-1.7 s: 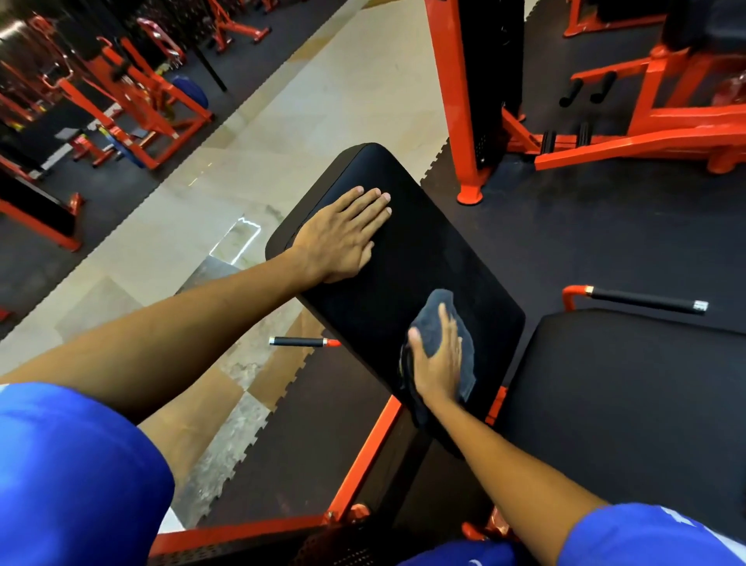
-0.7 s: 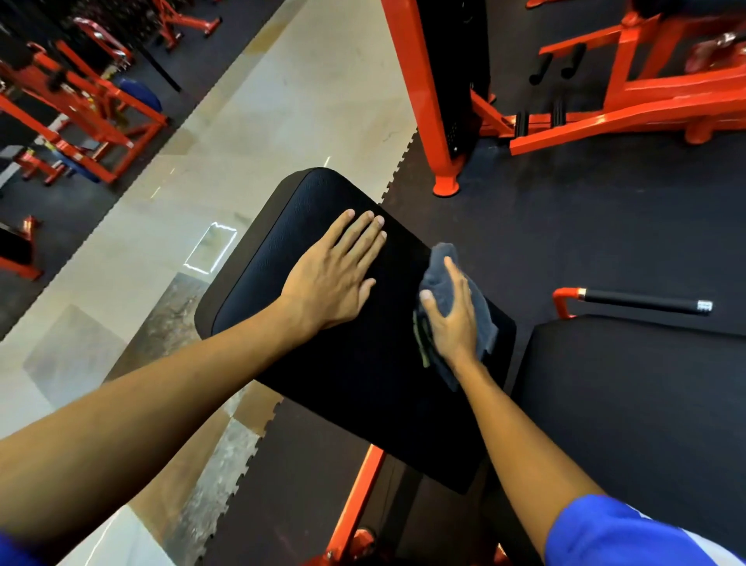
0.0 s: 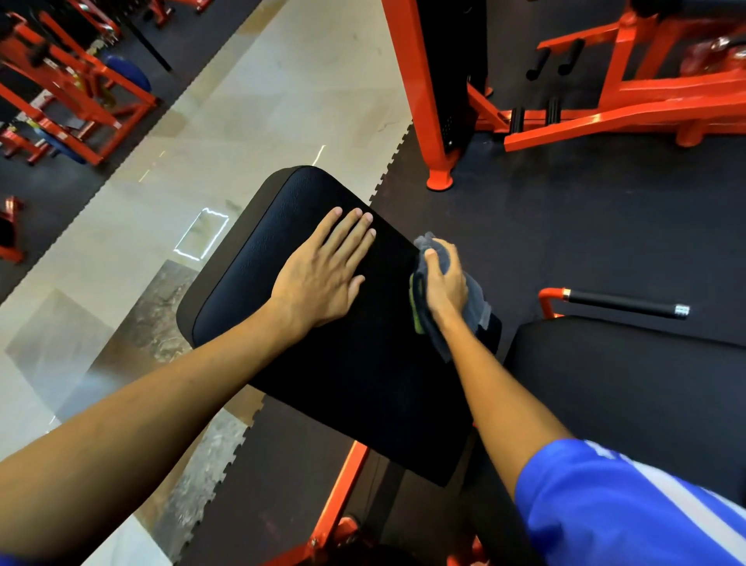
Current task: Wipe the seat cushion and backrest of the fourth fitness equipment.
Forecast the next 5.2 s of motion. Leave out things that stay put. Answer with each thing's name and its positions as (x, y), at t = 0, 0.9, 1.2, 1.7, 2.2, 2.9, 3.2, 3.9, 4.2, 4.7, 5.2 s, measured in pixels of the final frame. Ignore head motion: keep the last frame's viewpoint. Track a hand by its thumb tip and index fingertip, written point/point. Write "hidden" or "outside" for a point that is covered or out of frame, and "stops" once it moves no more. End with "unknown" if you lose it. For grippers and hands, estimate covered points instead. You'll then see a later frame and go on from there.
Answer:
gray cleaning cloth: (449, 294) (414, 399) (420, 411) (433, 445) (437, 392) (470, 340) (466, 307) (460, 349) (458, 378) (438, 440) (426, 461)
left hand: (371, 273)/(375, 218) (386, 313)/(390, 265) (388, 340)/(396, 294) (390, 341)/(398, 297) (420, 299)/(429, 260) (423, 298)/(434, 257) (426, 299)/(435, 256) (426, 299)/(436, 260) (426, 312)/(434, 273) (432, 355)/(443, 314) (432, 373)/(447, 337)
right hand: (432, 251)/(434, 243) (387, 391)/(410, 358) (401, 381)/(423, 358) (422, 410)/(441, 389) (402, 388)/(425, 355) (449, 317)/(468, 295) (447, 277)/(450, 260) (441, 325)/(466, 310) (453, 342)/(475, 339) (444, 408)/(468, 400) (415, 437)/(445, 420)

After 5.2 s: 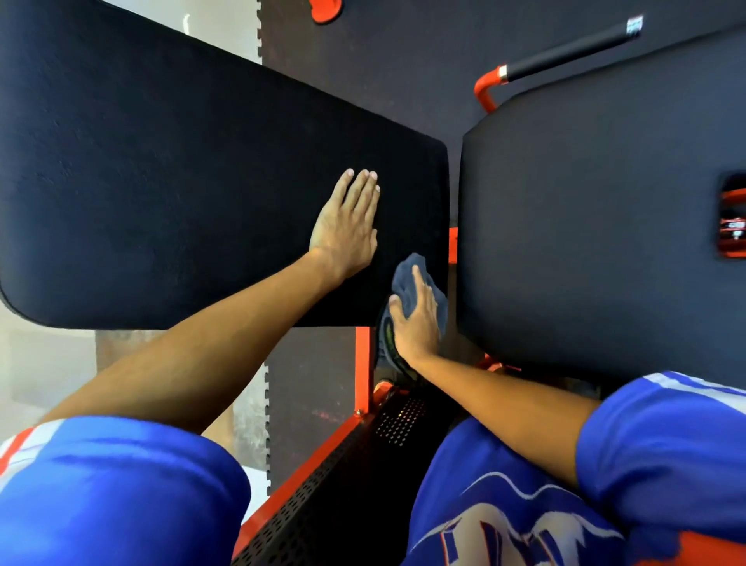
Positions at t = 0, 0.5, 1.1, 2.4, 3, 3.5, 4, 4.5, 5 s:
gray cleaning cloth: (411, 313) (415, 309) (417, 277) (430, 253) (431, 245) (442, 222) (442, 158) (417, 142) (423, 145)
left hand: (380, 228)/(381, 182) (387, 238)/(386, 192) (388, 237)/(387, 191) (394, 189)/(394, 152) (394, 180)/(393, 132) (396, 175)/(390, 126) stops
right hand: (393, 298)/(416, 269) (406, 277)/(431, 260) (398, 236)/(420, 217) (411, 227)/(425, 196) (423, 216)/(435, 199) (429, 195)/(441, 183) (416, 122)/(417, 116) (392, 110)/(393, 111) (391, 120)/(395, 109)

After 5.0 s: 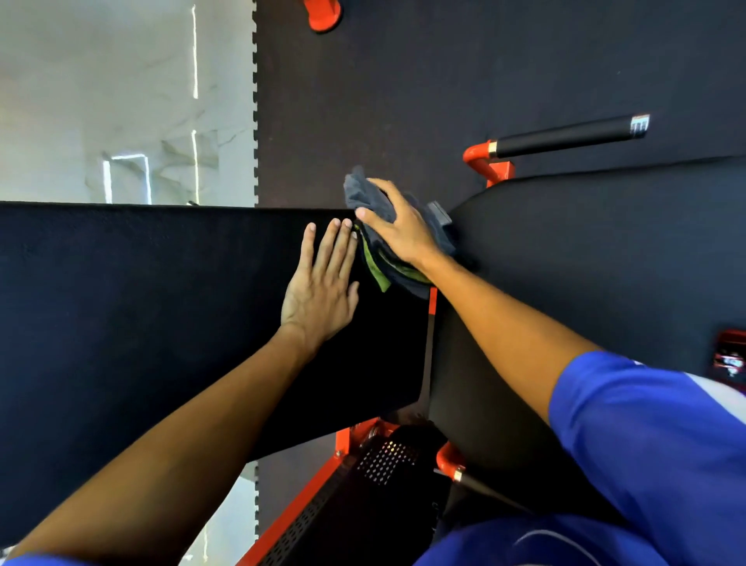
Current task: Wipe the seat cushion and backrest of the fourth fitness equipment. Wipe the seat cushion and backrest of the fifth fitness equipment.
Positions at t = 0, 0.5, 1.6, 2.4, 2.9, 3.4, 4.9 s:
gray cleaning cloth: (396, 233) (391, 250) (377, 365) outside hidden hidden hidden
left hand: (363, 277)/(351, 227) (352, 275)/(342, 225) (339, 391)/(289, 354) outside unknown
right hand: (360, 211)/(369, 190) (363, 229)/(388, 202) (337, 374)/(346, 289) unknown

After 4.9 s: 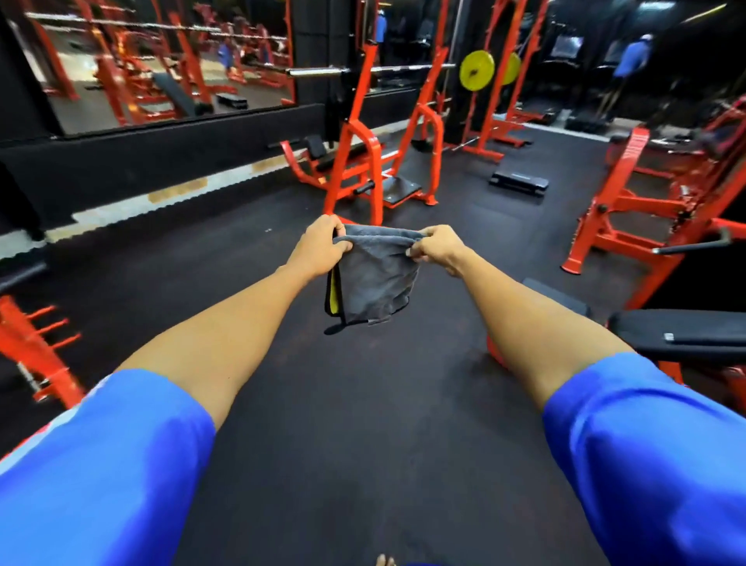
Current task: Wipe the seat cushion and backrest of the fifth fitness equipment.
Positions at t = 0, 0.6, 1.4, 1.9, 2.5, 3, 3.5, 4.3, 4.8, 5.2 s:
gray cleaning cloth: (374, 274) (462, 238) (542, 243) (552, 273) (544, 292) (544, 293) (539, 294) (574, 301) (578, 305) (587, 313)
left hand: (351, 244)/(344, 240) (450, 208)/(448, 204) (533, 217)/(531, 215) (535, 258)/(534, 257) (517, 289)/(518, 291) (523, 281)/(524, 284) (519, 283)/(521, 288) (532, 286)/(531, 280) (547, 292)/(545, 286) (549, 292)/(545, 286)
right hand: (414, 259)/(412, 250) (496, 225)/(504, 224) (554, 239)/(563, 239) (561, 267)/(573, 270) (540, 285)/(540, 279) (529, 287)/(533, 279) (525, 294)/(524, 284) (557, 293)/(561, 291) (566, 295)/(570, 298) (576, 305)/(588, 307)

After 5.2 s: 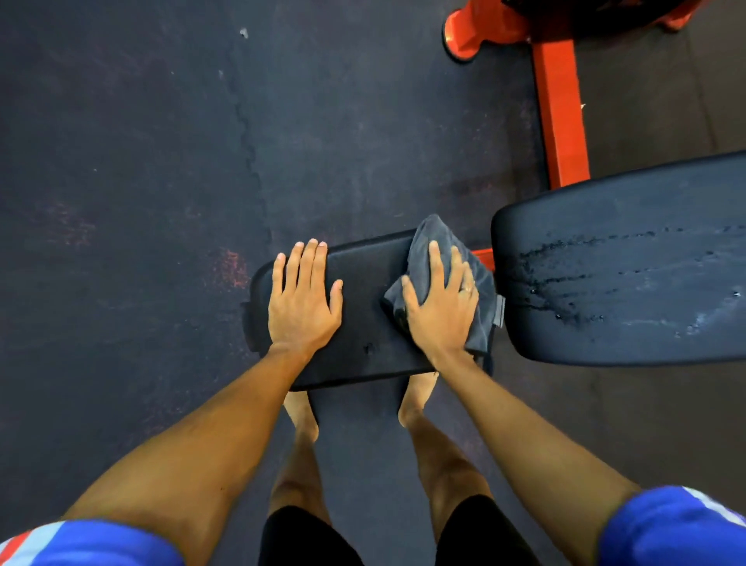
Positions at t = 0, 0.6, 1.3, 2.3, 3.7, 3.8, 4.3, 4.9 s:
gray cleaning cloth: (444, 287) (430, 305) (453, 305) (407, 357) (317, 377) (314, 379) (466, 294) outside
left hand: (333, 278)/(313, 245) (343, 291)/(340, 252) (363, 292)/(390, 258) (363, 289)/(389, 257) (336, 293)/(360, 273) (344, 277)/(366, 259) outside unknown
right hand: (411, 271)/(436, 239) (391, 289)/(419, 258) (434, 267)/(462, 259) (381, 324)/(420, 323) (335, 357)/(370, 375) (337, 354)/(377, 375) (543, 245)/(660, 332) unknown

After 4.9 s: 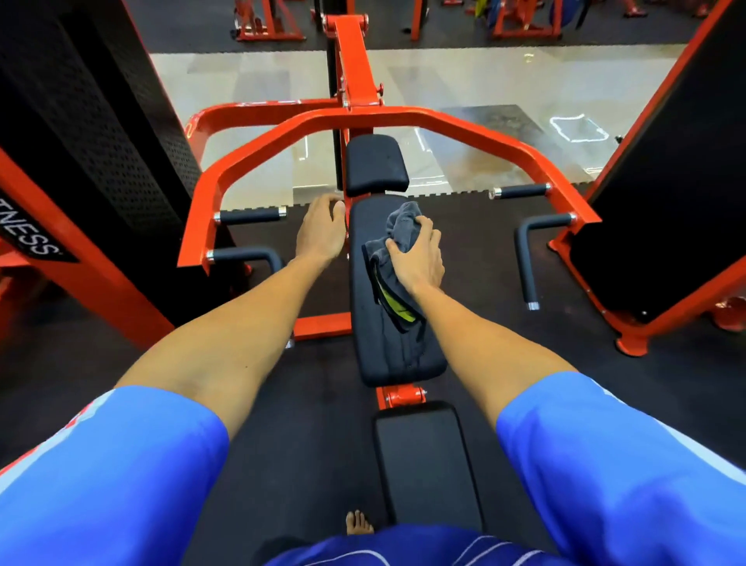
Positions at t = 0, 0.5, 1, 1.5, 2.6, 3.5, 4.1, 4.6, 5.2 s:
gray cleaning cloth: (396, 263) (378, 210) (383, 162) (379, 175) (394, 153) (398, 171) (397, 182) (376, 216) (401, 211)
left hand: (336, 203)/(338, 201) (326, 151)/(328, 151) (336, 147)/(341, 150) (348, 152)/(349, 147) (360, 141)/(364, 136) (363, 144)/(368, 136) (363, 161)/(373, 147) (387, 180)/(401, 173) (387, 181)/(403, 170)
right hand: (390, 241)/(416, 222) (371, 189)/(395, 176) (371, 163)/(382, 144) (359, 178)/(361, 158) (381, 137)/(396, 136) (387, 158)/(405, 159) (391, 173)/(403, 166) (353, 212)/(362, 200) (385, 194)/(402, 192)

